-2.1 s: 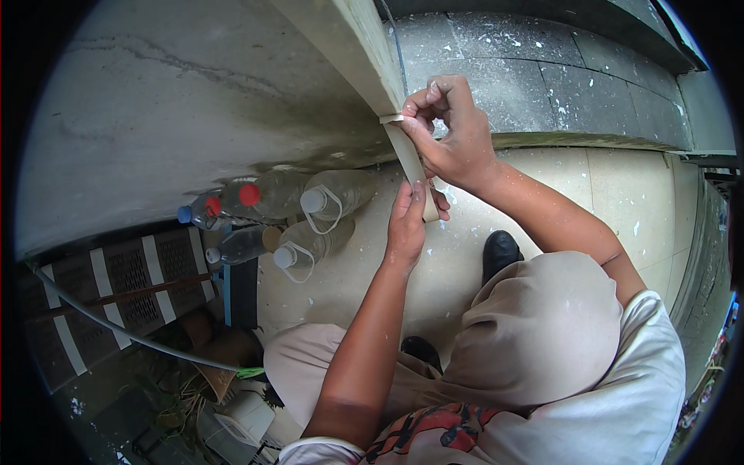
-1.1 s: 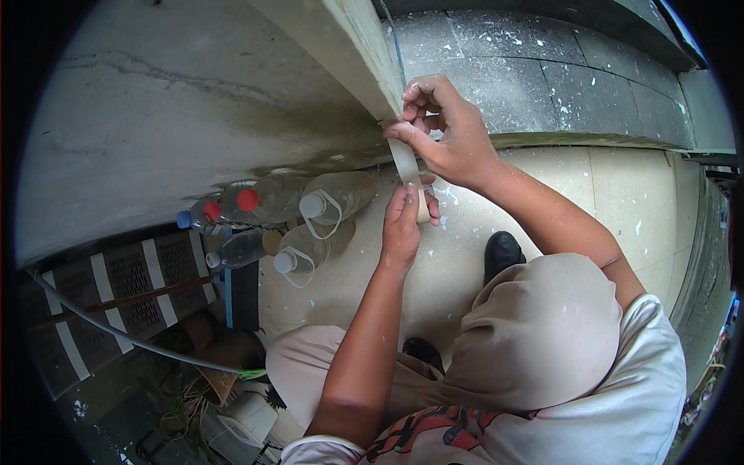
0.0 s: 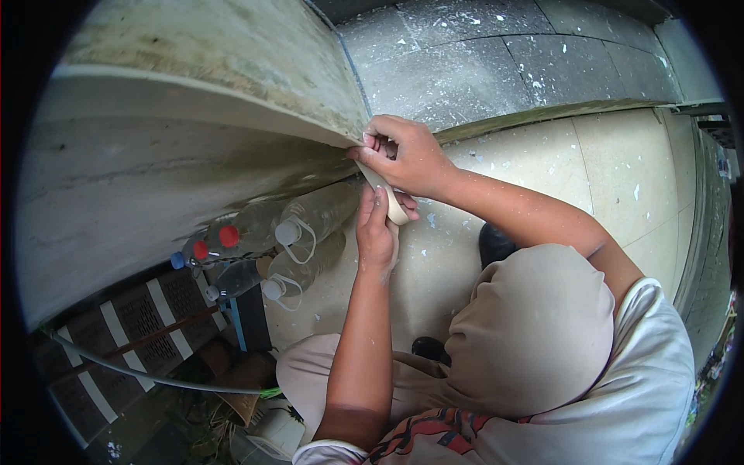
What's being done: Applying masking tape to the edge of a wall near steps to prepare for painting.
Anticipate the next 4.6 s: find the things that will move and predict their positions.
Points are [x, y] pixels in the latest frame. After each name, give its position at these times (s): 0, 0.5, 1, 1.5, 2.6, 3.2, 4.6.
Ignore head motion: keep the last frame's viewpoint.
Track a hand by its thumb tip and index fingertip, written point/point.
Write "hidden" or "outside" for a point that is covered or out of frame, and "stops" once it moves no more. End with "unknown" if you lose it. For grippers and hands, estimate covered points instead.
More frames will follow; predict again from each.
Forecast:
roll of masking tape: [395, 207] [387, 189] [382, 186] [392, 191] [401, 214] [397, 212] [406, 230]
left hand: [379, 187]/[397, 177] [381, 181]/[367, 159] [379, 183]/[395, 189] [396, 198]/[406, 200] [406, 222]/[412, 225] [402, 222]/[409, 226] [412, 226]/[413, 221]
right hand: [354, 156]/[375, 146] [370, 156]/[385, 156] [378, 159]/[388, 153] [384, 158]/[383, 150] [342, 148]/[354, 150] [346, 146]/[351, 147] [359, 186]/[371, 180]

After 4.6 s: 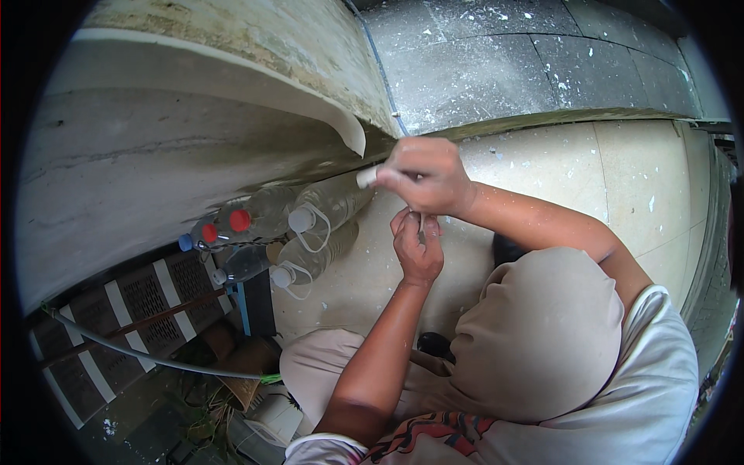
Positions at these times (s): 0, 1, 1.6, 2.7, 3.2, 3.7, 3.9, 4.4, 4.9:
roll of masking tape: [421, 223] hidden [419, 215] [405, 198] [417, 211] [417, 211] [413, 210] [425, 218] [435, 229]
left hand: [426, 220]/[428, 215] [419, 222]/[424, 216] [420, 222]/[427, 216] [390, 216]/[417, 206] [411, 224]/[424, 213] [413, 224]/[424, 217] [409, 223]/[420, 211] [419, 223]/[431, 227] [405, 225]/[419, 236]
right hand: [377, 177]/[389, 171] [376, 183]/[375, 175] [361, 142]/[374, 147] [371, 143]/[393, 137] [361, 132]/[369, 121] [374, 141]/[358, 138] [377, 143]/[366, 147] [402, 166]/[397, 166] [367, 138]/[379, 105]

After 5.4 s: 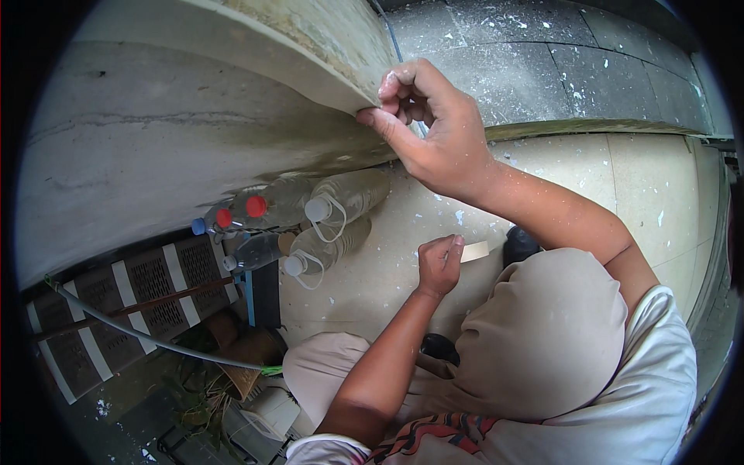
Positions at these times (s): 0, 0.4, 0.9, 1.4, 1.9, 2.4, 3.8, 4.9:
roll of masking tape: [468, 252] [474, 248] [424, 223] [398, 234] [447, 179] [455, 182] [507, 204] [485, 245]
left hand: [459, 238]/[455, 252] [456, 235]/[452, 251] [381, 214]/[408, 229] [367, 227]/[393, 238] [410, 220]/[387, 196] [444, 226]/[382, 165] [515, 198]/[501, 177] [521, 232]/[516, 224]
right hand: [372, 121]/[386, 102] [387, 129]/[406, 103] [459, 154]/[453, 140] [475, 154]/[478, 163] [420, 182]/[402, 158] [423, 186]/[416, 158] [600, 97]/[598, 96] [551, 248]/[556, 227]

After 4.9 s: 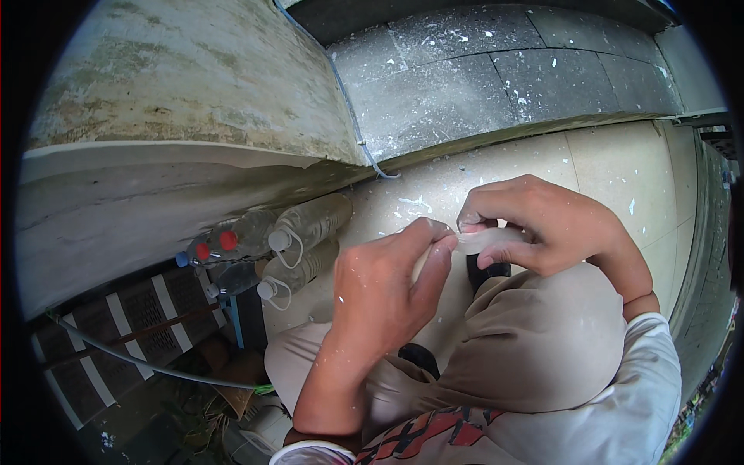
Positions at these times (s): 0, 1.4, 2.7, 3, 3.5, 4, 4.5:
roll of masking tape: [423, 262] [444, 110] stops
short strip of masking tape: [488, 239] [471, 180] [332, 200] [332, 195] [328, 180] stops
left hand: [449, 248]/[444, 241] [482, 251]/[452, 183] [294, 204]/[262, 181] [294, 203]/[259, 191] [298, 190]/[262, 193] [298, 181]/[269, 192] [291, 185]/[269, 197]
right hand: [482, 260]/[487, 240] [486, 193]/[477, 174] [375, 198]/[371, 199] [378, 198]/[376, 199] [369, 186]/[369, 187] [364, 186]/[369, 188] [360, 183]/[366, 185]

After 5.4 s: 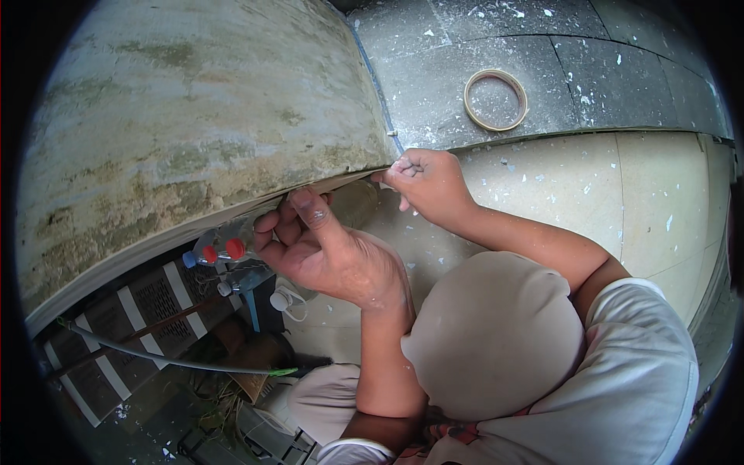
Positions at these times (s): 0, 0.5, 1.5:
right hand: [384, 174]/[392, 181] [381, 178]/[397, 184] [396, 171]/[409, 163]

